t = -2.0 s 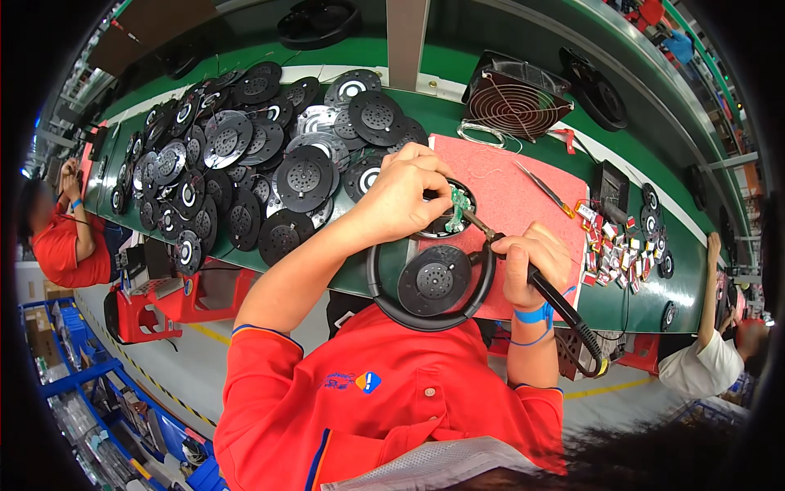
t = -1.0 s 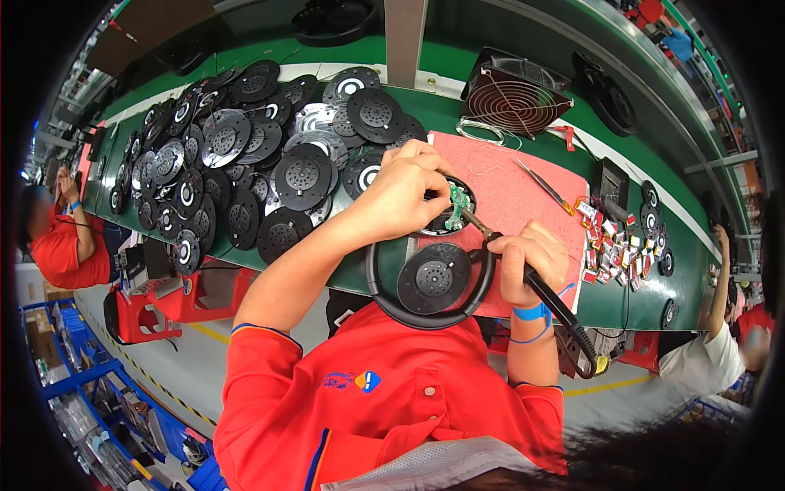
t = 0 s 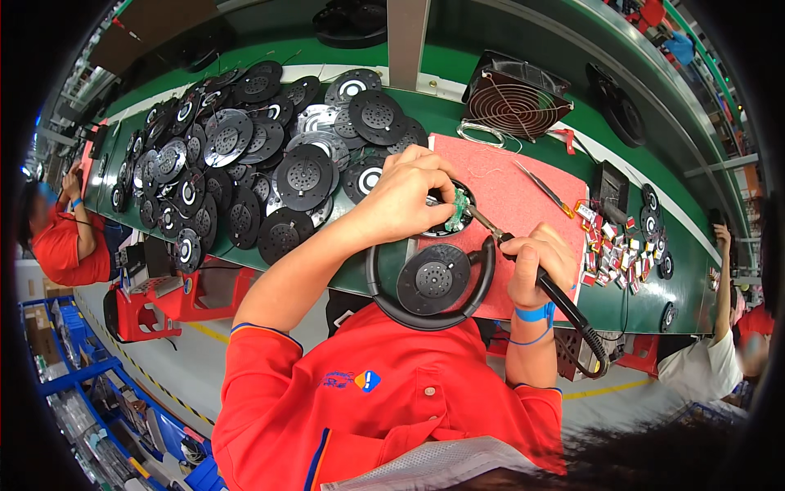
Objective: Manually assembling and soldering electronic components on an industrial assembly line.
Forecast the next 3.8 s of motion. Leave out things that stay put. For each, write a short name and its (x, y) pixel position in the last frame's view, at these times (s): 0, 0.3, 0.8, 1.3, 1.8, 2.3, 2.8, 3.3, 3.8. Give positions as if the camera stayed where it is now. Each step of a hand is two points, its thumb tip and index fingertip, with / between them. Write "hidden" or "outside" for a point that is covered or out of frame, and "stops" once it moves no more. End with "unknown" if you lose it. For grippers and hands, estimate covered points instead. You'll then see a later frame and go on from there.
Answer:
soldering iron: (532, 268) (531, 270) (519, 268) stops
right hand: (523, 242)/(512, 247) (520, 244)/(510, 250) (506, 244)/(499, 252) (503, 242)/(493, 249) (512, 247)/(501, 253) stops

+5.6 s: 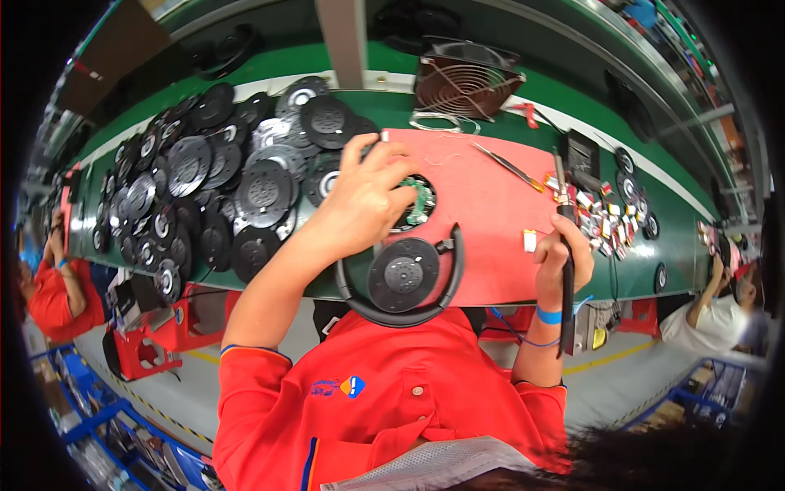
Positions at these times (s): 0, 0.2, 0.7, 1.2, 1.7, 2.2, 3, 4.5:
soldering iron: (565, 233) (568, 253) (528, 214) (483, 182) (511, 195) (491, 254) (481, 251) (482, 249)
small silver battery: (530, 241) (530, 241) (472, 204) (422, 215) (380, 206) (376, 209) (380, 208) (383, 208)
left hand: (403, 204)/(404, 199) (400, 203)/(403, 197) (441, 235)/(439, 199) (421, 206)/(425, 204) (403, 203)/(400, 204) (392, 213)/(391, 207) (397, 208)/(394, 205) (396, 207)/(395, 205)
right hand: (546, 234)/(544, 223) (547, 256)/(553, 246) (495, 220)/(503, 218) (438, 208)/(455, 187) (485, 199)/(486, 190) (478, 256)/(466, 247) (463, 241)/(456, 242) (464, 236)/(458, 240)

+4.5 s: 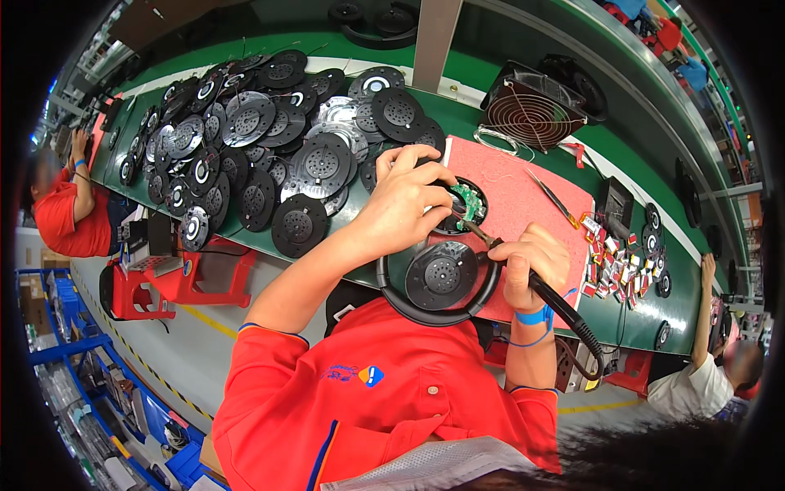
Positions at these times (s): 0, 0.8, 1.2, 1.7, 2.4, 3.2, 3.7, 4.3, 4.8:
soldering iron: (521, 266) (505, 307) (506, 319) (678, 226) (626, 285) (615, 295) (619, 298) (622, 291) (628, 286)
black headphones with exposed circuit board: (439, 257) (436, 255) (466, 256) (667, 171) (670, 181) stops
small silver battery: (429, 210) (445, 206) (454, 204) hidden hidden hidden hidden hidden hidden
black headphones: (374, 22) (374, 22) (374, 22) (374, 22) (374, 22) (374, 22) (484, 47) (408, 10) (376, 7)
left hand: (443, 212)/(442, 210) (436, 212)/(436, 207) (421, 184)/(420, 182) (414, 176)/(418, 174) (426, 220)/(433, 216) (370, 46)/(373, 40) (421, 62)/(430, 45) (407, 48)/(406, 30) (390, 41)/(382, 26)
right hand: (511, 250)/(499, 254) (465, 324)/(478, 311) (489, 333)/(489, 331) (661, 221)/(671, 219) (605, 288)/(619, 282) (605, 290)/(614, 287) (607, 295)/(617, 292) (615, 291)/(623, 285) (617, 285)/(625, 282)

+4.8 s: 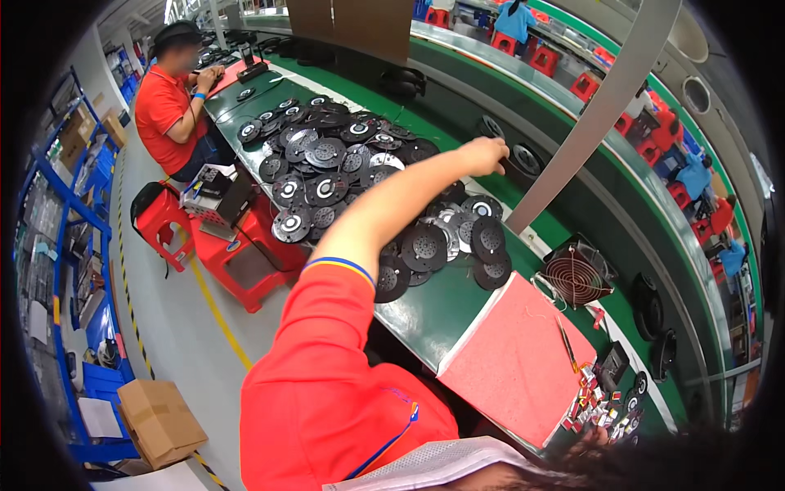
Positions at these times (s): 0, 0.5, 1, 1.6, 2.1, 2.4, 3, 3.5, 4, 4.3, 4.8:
soldering iron: (601, 432) (578, 451) (573, 462) (583, 444) (594, 448) (586, 410) (532, 342) (536, 345) (552, 343) (557, 355) (556, 352)
black headphones with exposed circuit board: (401, 82) (401, 82) (393, 79) (459, 153) (507, 357) (500, 359) (491, 355) (490, 354) (491, 353) (498, 359) (498, 359)
round black speaker plate: hidden hidden hidden hidden hidden hidden hidden (451, 210) (458, 294) (461, 349) (467, 348)
black headphones: (510, 147) (568, 210) stops
left hand: (503, 176)/(502, 160) (396, 106)/(394, 97) (366, 93)/(378, 87) (415, 114)/(411, 108) (498, 311)/(494, 294) (506, 345)/(514, 336) (463, 187)/(461, 177) (478, 186)/(475, 186) (513, 307)/(512, 310) (521, 343)/(520, 346) (529, 339)/(529, 341)
right hand: (592, 430)/(600, 429) (583, 449)/(586, 446) (576, 461)/(583, 457) (579, 449)/(590, 431) (586, 449)/(596, 436) (575, 405)/(577, 398) (520, 347)/(522, 333) (520, 346)/(523, 334) (525, 346)/(538, 334) (526, 353)/(544, 343) (530, 347)/(546, 338)

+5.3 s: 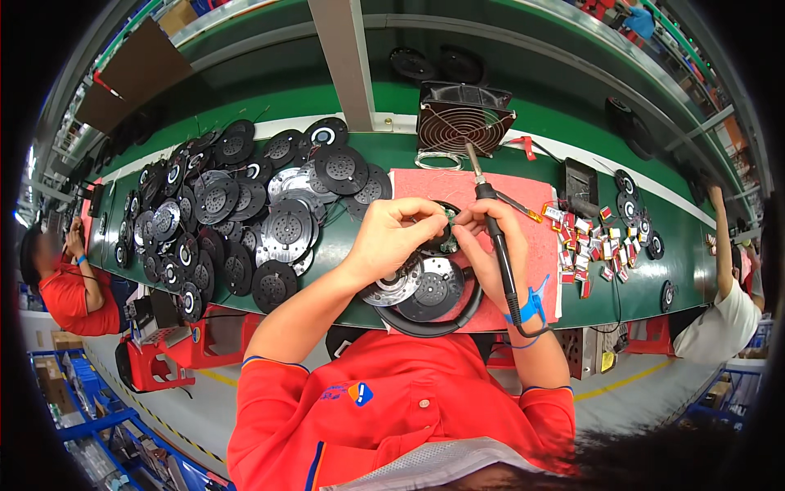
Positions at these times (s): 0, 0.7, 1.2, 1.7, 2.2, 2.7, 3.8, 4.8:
soldering iron: (491, 216) (524, 216) (517, 224) (507, 229) (507, 231) (508, 232) (532, 229) (491, 231)
round black speaker plate: (391, 280) (391, 273) (392, 272) (392, 272) (390, 273) (390, 274) (385, 280) (375, 285)
metal tweezers with yellow grip: (516, 205) (499, 207) (489, 218) (474, 221) (472, 224) (474, 225) (506, 214) hidden
left hand: (441, 222)/(446, 222) (430, 207)/(433, 208) (429, 205)/(433, 204) (432, 209)/(436, 209) (432, 209)/(438, 212) (433, 210)/(438, 215) (433, 218)/(431, 216) (419, 224)/(419, 220)
right hand: (457, 231)/(470, 207) (523, 222)/(515, 204) (500, 233)/(501, 225) (486, 236)/(490, 230) (485, 237)/(490, 231) (487, 238)/(492, 233) (521, 229)/(519, 225) (468, 245)/(475, 219)

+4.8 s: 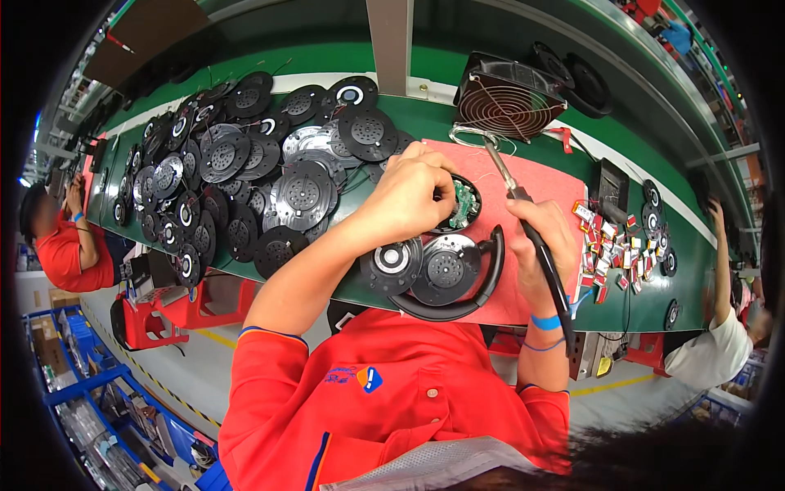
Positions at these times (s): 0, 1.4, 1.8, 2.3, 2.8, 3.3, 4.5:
soldering iron: (529, 223) (527, 262) (523, 261) stops
right hand: (504, 235)/(512, 208) (514, 241)/(506, 248) (510, 242)/(502, 249) (509, 241)/(500, 249) (513, 243)/(503, 249) (515, 243)/(505, 251) (508, 243)/(498, 249)

